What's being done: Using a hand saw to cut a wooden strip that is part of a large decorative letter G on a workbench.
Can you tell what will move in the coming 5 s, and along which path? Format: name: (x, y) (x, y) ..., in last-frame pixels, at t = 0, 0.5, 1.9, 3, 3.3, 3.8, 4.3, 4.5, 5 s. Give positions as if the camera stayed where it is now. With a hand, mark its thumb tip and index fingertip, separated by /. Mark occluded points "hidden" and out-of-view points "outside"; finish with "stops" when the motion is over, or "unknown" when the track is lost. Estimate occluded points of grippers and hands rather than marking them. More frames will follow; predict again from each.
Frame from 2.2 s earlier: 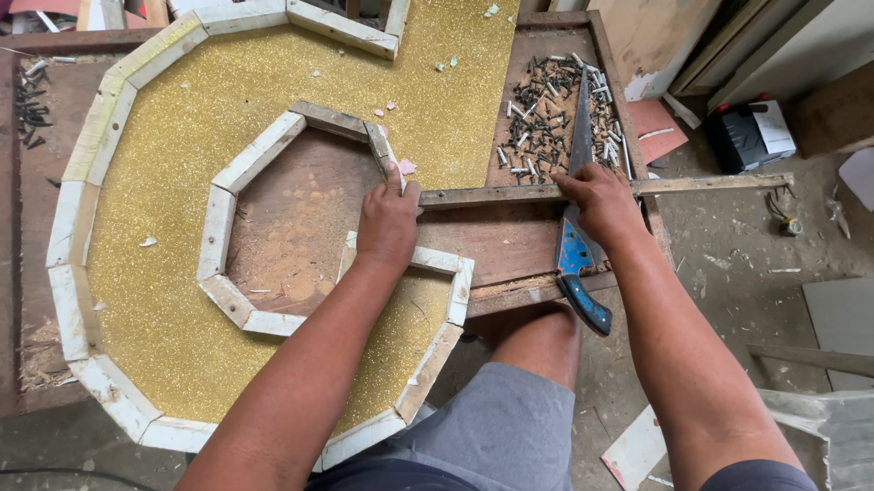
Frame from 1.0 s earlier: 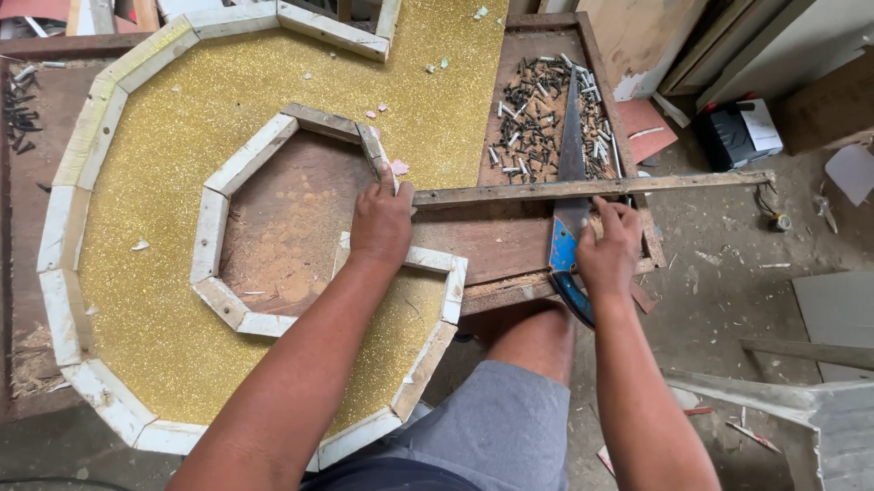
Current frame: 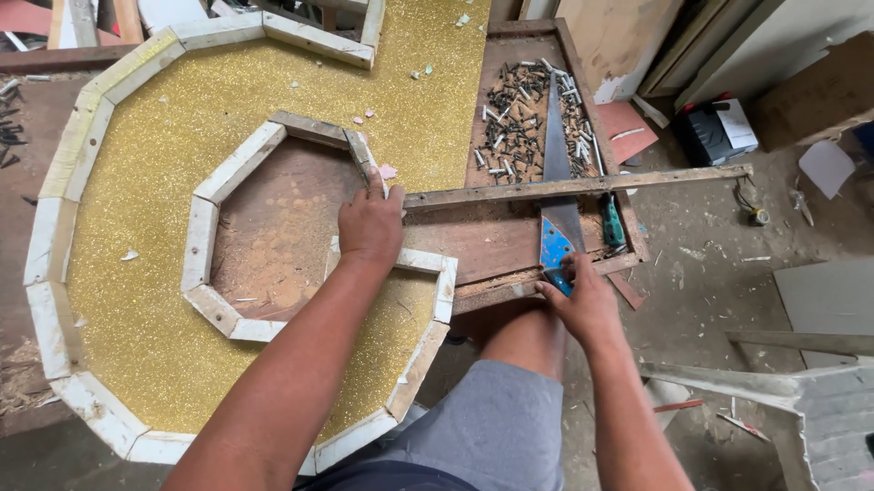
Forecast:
hand saw with blue handle: (560, 209) (672, 216) (518, 106) (469, 114) (468, 115) (468, 114) (474, 117) (526, 112) (540, 109)
long wooden strip: (576, 185) (595, 172) (566, 181) stops
right hand: (540, 287)/(564, 267) (654, 294)/(683, 282) (475, 211)/(471, 189) (447, 208)/(446, 195) (448, 208)/(447, 196) (448, 206)/(446, 194) (465, 206)/(454, 194) (495, 204)/(490, 187) (504, 203)/(503, 183)

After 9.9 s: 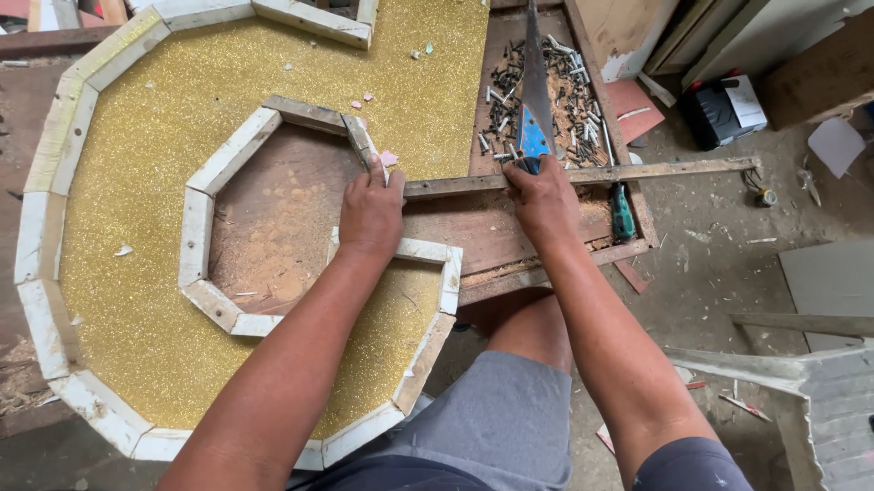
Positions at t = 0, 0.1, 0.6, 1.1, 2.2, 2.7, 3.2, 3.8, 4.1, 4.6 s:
left hand: (404, 201)/(393, 189) (404, 201)/(393, 190) (403, 200)/(392, 188) (399, 209)/(390, 183) (405, 207)/(394, 187) (405, 208)/(393, 176) (408, 204)/(395, 190) (406, 204)/(393, 191) (406, 204)/(392, 191) (372, 212)/(396, 191)

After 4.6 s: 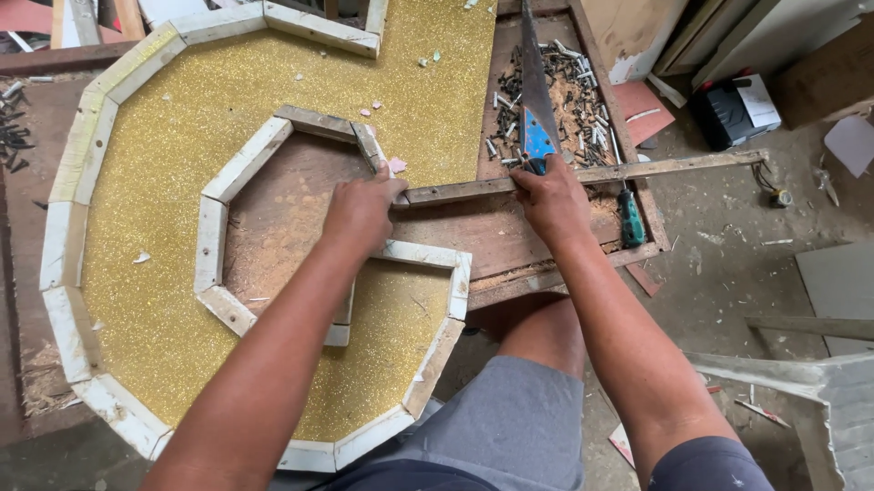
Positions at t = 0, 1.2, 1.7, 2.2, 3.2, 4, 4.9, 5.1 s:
left hand: (381, 218)/(404, 197) (395, 208)/(402, 190) (396, 209)/(403, 186) (391, 205)/(399, 186) (387, 200)/(398, 188) (386, 199)/(397, 184) (388, 207)/(399, 186) (390, 206)/(399, 186)

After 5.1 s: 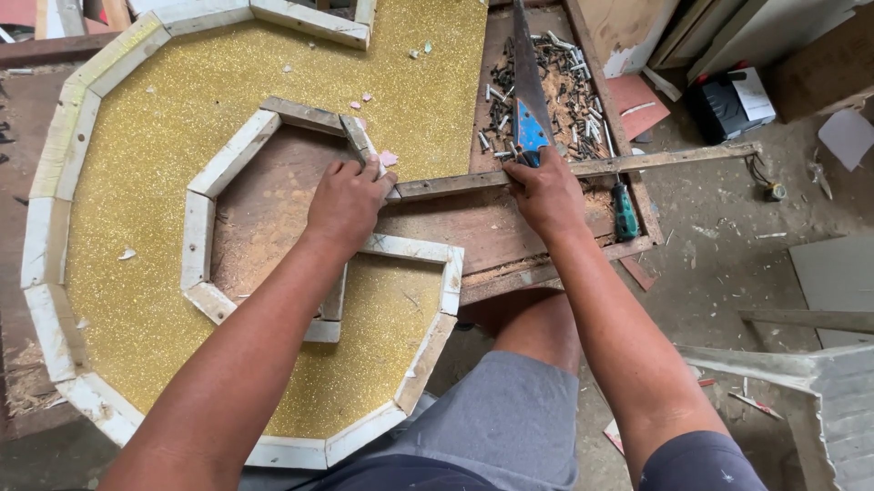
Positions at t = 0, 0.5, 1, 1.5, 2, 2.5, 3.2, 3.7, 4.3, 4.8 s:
hand saw with blue handle: (529, 93) (529, 92) (528, 91) (528, 91) (527, 91) (528, 99) (524, 100) (525, 99) (549, 98) (490, 229)
left hand: (381, 201)/(391, 181) (382, 199)/(391, 179) (393, 202)/(392, 184) (395, 191)/(392, 184) (400, 191)/(393, 183) (395, 194)/(393, 184) (400, 208)/(391, 188) (402, 198)/(392, 186) stops
right hand: (511, 188)/(505, 169) (511, 187)/(505, 168) (511, 189)/(505, 170) (511, 185)/(504, 171) (509, 187)/(504, 168) (513, 183)/(503, 169) (509, 182)/(501, 171) (509, 181)/(503, 170) (531, 180)/(535, 144) (482, 317)/(512, 277)

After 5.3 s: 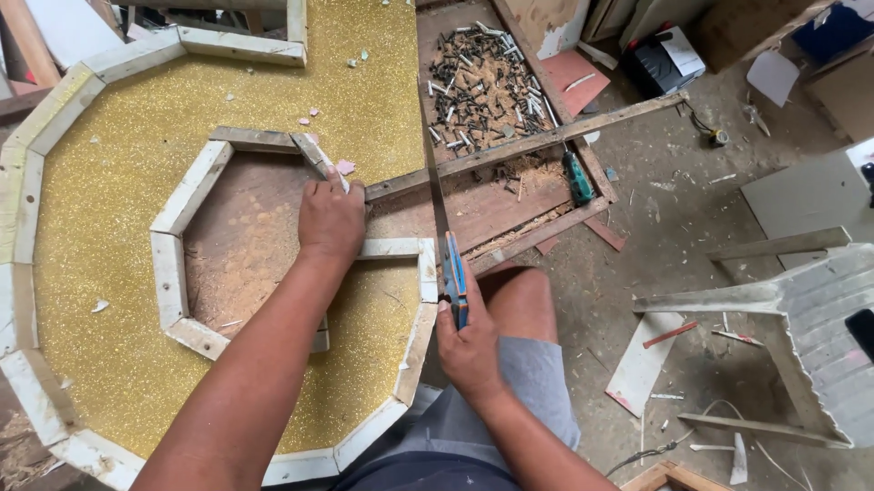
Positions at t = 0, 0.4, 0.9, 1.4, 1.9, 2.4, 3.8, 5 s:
right hand: (446, 299)/(464, 255) (441, 303)/(459, 258) (430, 302)/(451, 256) (433, 303)/(453, 257) (433, 303)/(451, 257) (432, 306)/(451, 262) stops

